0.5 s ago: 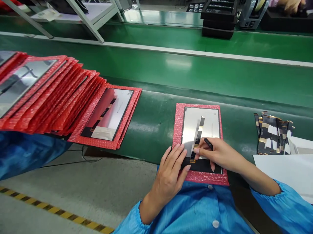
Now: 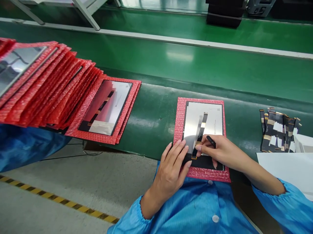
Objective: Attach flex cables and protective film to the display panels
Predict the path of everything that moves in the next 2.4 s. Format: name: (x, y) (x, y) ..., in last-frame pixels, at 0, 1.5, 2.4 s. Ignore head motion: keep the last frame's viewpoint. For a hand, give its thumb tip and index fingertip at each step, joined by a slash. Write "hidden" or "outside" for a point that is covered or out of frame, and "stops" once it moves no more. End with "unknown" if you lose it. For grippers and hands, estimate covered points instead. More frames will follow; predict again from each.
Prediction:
left hand: (189, 163)/(190, 148) (192, 168)/(196, 157) (193, 173)/(195, 160)

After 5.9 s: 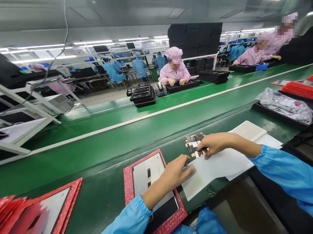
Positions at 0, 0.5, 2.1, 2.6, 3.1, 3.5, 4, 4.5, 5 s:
black tweezers: (204, 150) (215, 164) (231, 222) (214, 213) (196, 211) (189, 197) (189, 195) stops
gray protective film piece: hidden hidden (193, 198) (175, 209) (161, 219) (161, 212) (164, 208) stops
left hand: (193, 170)/(191, 163) (193, 174)/(189, 167) (196, 173)/(193, 171) (170, 173)/(178, 180) (154, 226)/(156, 232) (154, 226)/outside (157, 221)/(154, 233) stops
right hand: (207, 157)/(203, 157) (213, 157)/(210, 169) (219, 219)/(207, 209) (204, 219)/(199, 215) (190, 217)/(180, 214) (183, 202)/(179, 203) (182, 199)/(180, 201) stops

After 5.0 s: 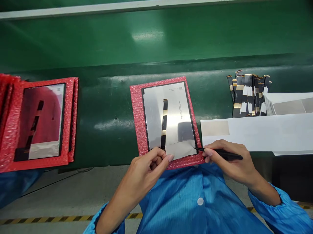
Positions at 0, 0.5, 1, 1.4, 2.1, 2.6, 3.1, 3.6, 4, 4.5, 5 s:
black tweezers: (220, 153) (219, 153) (220, 153) (219, 153) (219, 153) (221, 154) (207, 156) (203, 157) (202, 149) (206, 149) (210, 149)
left hand: (172, 159)/(167, 163) (171, 159)/(167, 163) (172, 159)/(168, 162) (172, 158)/(167, 162) (172, 158)/(167, 160) (169, 159)/(159, 161) (179, 172)/(184, 159) (177, 172)/(178, 157) (183, 170)/(184, 154) (176, 166)/(177, 151) (172, 165)/(173, 151)
right hand: (207, 152)/(204, 153) (207, 152)/(203, 153) (207, 152)/(203, 152) (207, 153)/(203, 152) (207, 154)/(203, 152) (210, 153)/(206, 152) (204, 169)/(190, 162) (202, 164)/(184, 161) (200, 157)/(183, 151) (201, 158)/(187, 151) (201, 156)/(190, 151)

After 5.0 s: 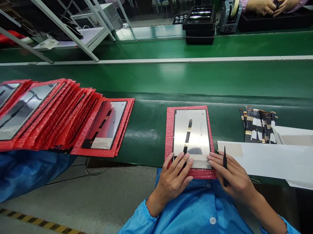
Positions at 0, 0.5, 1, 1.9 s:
black tweezers: (225, 165) (223, 172) (224, 172) (221, 158)
left hand: (189, 176)/(192, 162) (185, 185)/(188, 171) (194, 185)/(196, 170) (169, 123)/(166, 124)
right hand: (216, 172)/(209, 162) (213, 181)/(206, 174) (214, 180)/(206, 172) (211, 172)/(205, 162)

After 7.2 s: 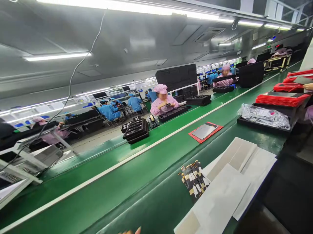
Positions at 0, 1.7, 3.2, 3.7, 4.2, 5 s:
black tweezers: hidden hidden (208, 195) (196, 184) (187, 186) (169, 191)
display panel on red bubble sleeve: (205, 131) (156, 159) hidden outside outside outside

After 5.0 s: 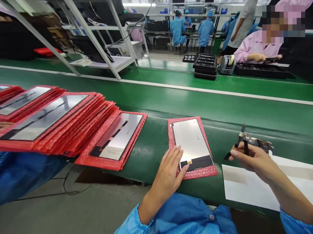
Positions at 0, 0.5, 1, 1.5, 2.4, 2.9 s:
black tweezers: (246, 146) (219, 144) (205, 146) (201, 146) (192, 149) (192, 150)
black flex cable: (237, 142) (211, 142) (201, 143) (197, 142) (188, 145) (187, 145)
left hand: (186, 166)/(184, 149) (182, 171)/(180, 153) (184, 171)/(185, 166) (184, 171)/(185, 167) (175, 170)/(178, 168) (177, 170)/(179, 167)
right hand: (234, 153)/(234, 152) (209, 151)/(212, 152) (197, 152)/(198, 155) (193, 153)/(195, 156) (185, 157)/(187, 160) (185, 157)/(187, 160)

